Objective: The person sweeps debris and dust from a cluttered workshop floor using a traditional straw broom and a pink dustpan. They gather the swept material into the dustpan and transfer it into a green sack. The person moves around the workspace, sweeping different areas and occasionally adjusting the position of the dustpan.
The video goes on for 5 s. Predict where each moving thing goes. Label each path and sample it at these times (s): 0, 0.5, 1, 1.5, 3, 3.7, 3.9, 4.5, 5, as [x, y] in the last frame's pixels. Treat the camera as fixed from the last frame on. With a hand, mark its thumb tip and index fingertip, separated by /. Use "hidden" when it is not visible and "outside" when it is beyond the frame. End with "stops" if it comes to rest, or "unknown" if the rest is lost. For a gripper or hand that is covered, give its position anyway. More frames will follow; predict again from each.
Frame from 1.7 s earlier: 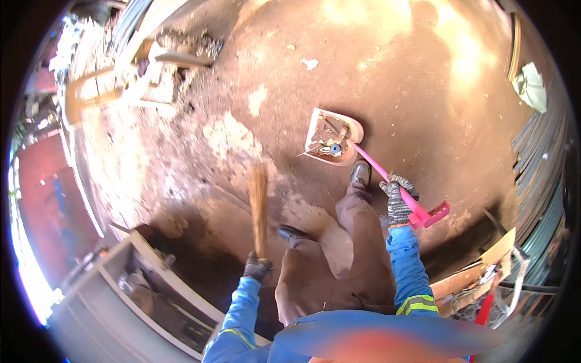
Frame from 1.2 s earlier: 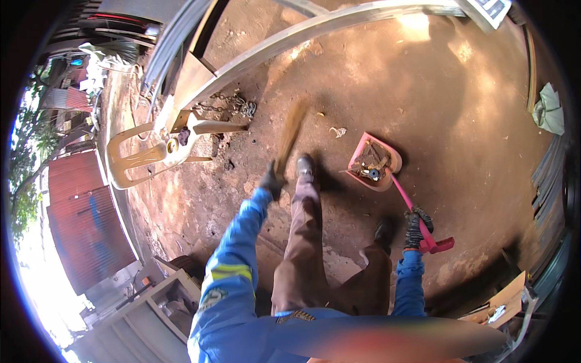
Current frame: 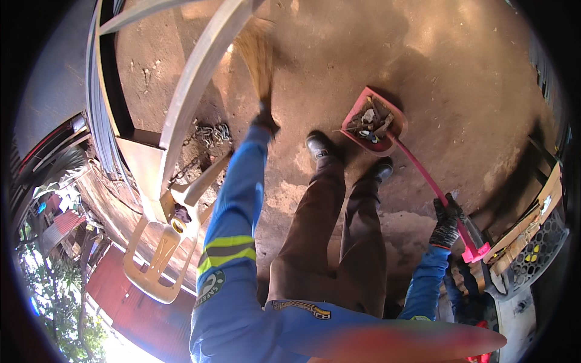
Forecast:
straw broom: [260, 68] [297, 86] [367, 150] [368, 148] [213, 88] [159, 91] [174, 53] [150, 129] [149, 64]
pink long-handled dustpan: [379, 124] [389, 128] [403, 147] [408, 137] [425, 42] [430, 46] [429, 44] [418, 39] [418, 39]
left hand: [278, 127]/[265, 107] [282, 166]/[271, 130] [326, 206]/[334, 176] [346, 218]/[321, 180] [230, 90]/[214, 91] [187, 85]/[177, 84] [203, 77]/[193, 72] [169, 114]/[165, 119] [170, 77]/[163, 72]
right hand: [443, 201]/[447, 197] [445, 203]/[445, 198] [430, 220]/[428, 214] [446, 198]/[441, 196] [522, 86]/[515, 82] [502, 77]/[502, 76] [475, 76]/[488, 78] outside unknown

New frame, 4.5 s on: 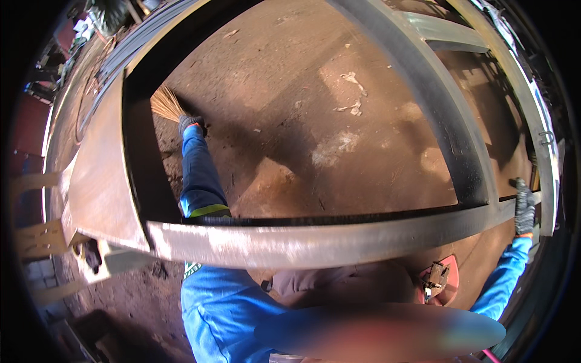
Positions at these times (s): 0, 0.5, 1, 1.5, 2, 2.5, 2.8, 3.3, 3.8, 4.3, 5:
straw broom: [168, 106] [254, 57] [379, 150] [314, 61] [407, 169] [354, 117] [377, 145] [387, 96] [430, 129] [446, 251] [444, 273]
pink long-handled dustpan: [440, 282] [440, 282] [440, 282] [440, 282] [440, 282] [440, 282] [440, 282] [440, 282] [440, 282] [451, 297] [447, 307]
left hand: [197, 122]/[188, 119] [245, 96]/[248, 82] [324, 186]/[332, 173] [316, 104]/[306, 86] [391, 171]/[400, 163] [335, 145]/[340, 126] [326, 185]/[343, 169] [353, 130]/[359, 108] [397, 153]/[405, 138] [405, 248]/[426, 241] [390, 347]/[412, 314]
right hand: [520, 188]/[517, 182] [525, 200]/[524, 192] [526, 187]/[525, 173] [510, 180]/[512, 161] [513, 260]/[516, 251] [438, 330]/[438, 324] [429, 324]/[428, 318] [424, 322]/[424, 316] [420, 351]/[422, 346] [480, 351]/[485, 345] outside

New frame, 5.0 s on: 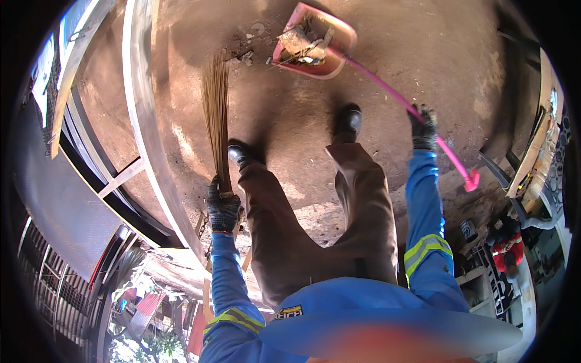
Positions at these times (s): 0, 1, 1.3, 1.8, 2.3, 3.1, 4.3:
straw broom: [217, 123] [238, 111] [264, 124] [256, 87] [216, 61] [247, 95] [323, 136]
pink long-handled dustpan: [320, 45] [293, 81] [299, 79] [307, 72] [318, 73] [318, 68] [367, 92]
left hand: [234, 197]/[220, 178] [266, 156]/[259, 143] [266, 189]/[255, 171] [266, 149]/[259, 124] [233, 120]/[214, 93] [252, 154]/[251, 133] [327, 211]/[308, 189]
right hand: [428, 114]/[429, 114] [359, 87]/[356, 85] [375, 105]/[375, 101] [377, 106]/[378, 100] [386, 118]/[389, 115] [376, 100]/[376, 97] [418, 121]/[416, 117]

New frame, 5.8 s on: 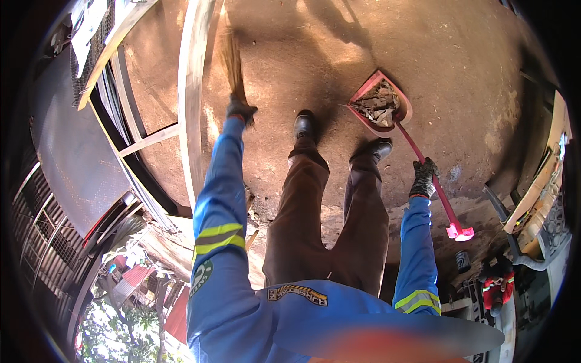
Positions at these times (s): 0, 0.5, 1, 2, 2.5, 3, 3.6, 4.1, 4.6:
straw broom: [233, 68] [284, 95] [285, 47] [282, 118] [404, 91] [494, 2] hidden hidden hidden
pink long-handled dustpan: [384, 107] [354, 81] [358, 84] [421, 175] [464, 188] [532, 130] hidden hidden hidden
left hand: [253, 107]/[234, 95] [259, 161]/[253, 128] [273, 94]/[275, 70] [258, 165]/[252, 137] [371, 142]/[364, 96] [471, 4]/outside unknown
right hand: [423, 160]/[426, 158] [411, 128]/[413, 127] [393, 133]/[399, 125] [410, 212]/[416, 213] [460, 230]/[455, 228] [523, 158]/[521, 165] unknown

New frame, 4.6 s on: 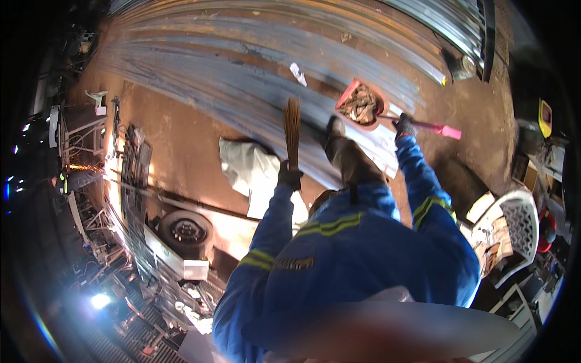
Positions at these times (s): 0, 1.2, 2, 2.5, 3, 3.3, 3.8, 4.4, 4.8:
straw broom: [292, 134] [309, 79] [328, 39] [421, 67] [512, 91] [530, 93] [544, 91] [510, 60] [511, 105]
pink long-handled dustpan: [363, 106] [343, 72] [406, 87] [461, 108] [501, 130] [515, 128] [527, 135] [517, 119] [514, 126]
left hand: [300, 171]/[290, 157] [295, 107]/[295, 91] [301, 59]/[299, 57] [395, 72]/[403, 62] [478, 56]/[492, 62] [507, 69]/[515, 67] [534, 102]/[535, 88] [503, 68]/[506, 66] [509, 97]/[506, 95]
right hand: [404, 112]/[406, 114] [366, 85]/[369, 86] [435, 132]/[433, 135] [477, 179]/[476, 181] [504, 179]/[495, 187] [516, 174]/[506, 181] [528, 166]/[526, 169] [526, 150]/[524, 152] [517, 143]/[515, 144]

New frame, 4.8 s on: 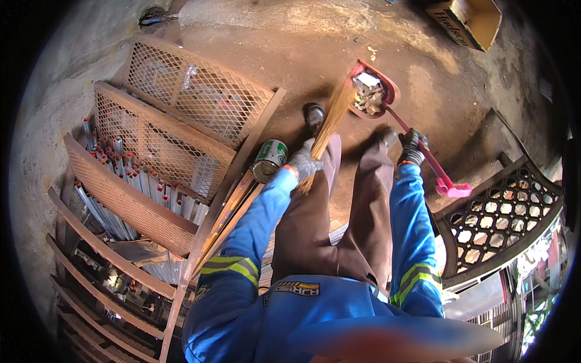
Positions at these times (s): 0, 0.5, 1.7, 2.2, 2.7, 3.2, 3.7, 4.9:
straw broom: [332, 120] [320, 98] [415, 33] [379, 79] [405, 101] [411, 116] [418, 81] [387, 83]
pink long-handled dustpan: [374, 94] [376, 95] [451, 90] [450, 92] [447, 98] [451, 102] [452, 103] [447, 104]
left hand: [320, 166]/[314, 140] [333, 139]/[317, 119] [401, 69]/[395, 42] [379, 134]/[367, 105] [393, 146]/[391, 120] [389, 151]/[384, 123] [404, 120]/[398, 91] [384, 128]/[373, 103]
right hand: [409, 130]/[409, 132] [413, 131]/[412, 129] [465, 136]/[463, 134] [468, 145]/[468, 144] [464, 138]/[464, 142] [463, 141]/[461, 140] [457, 149]/[456, 147] [464, 149]/[464, 147]

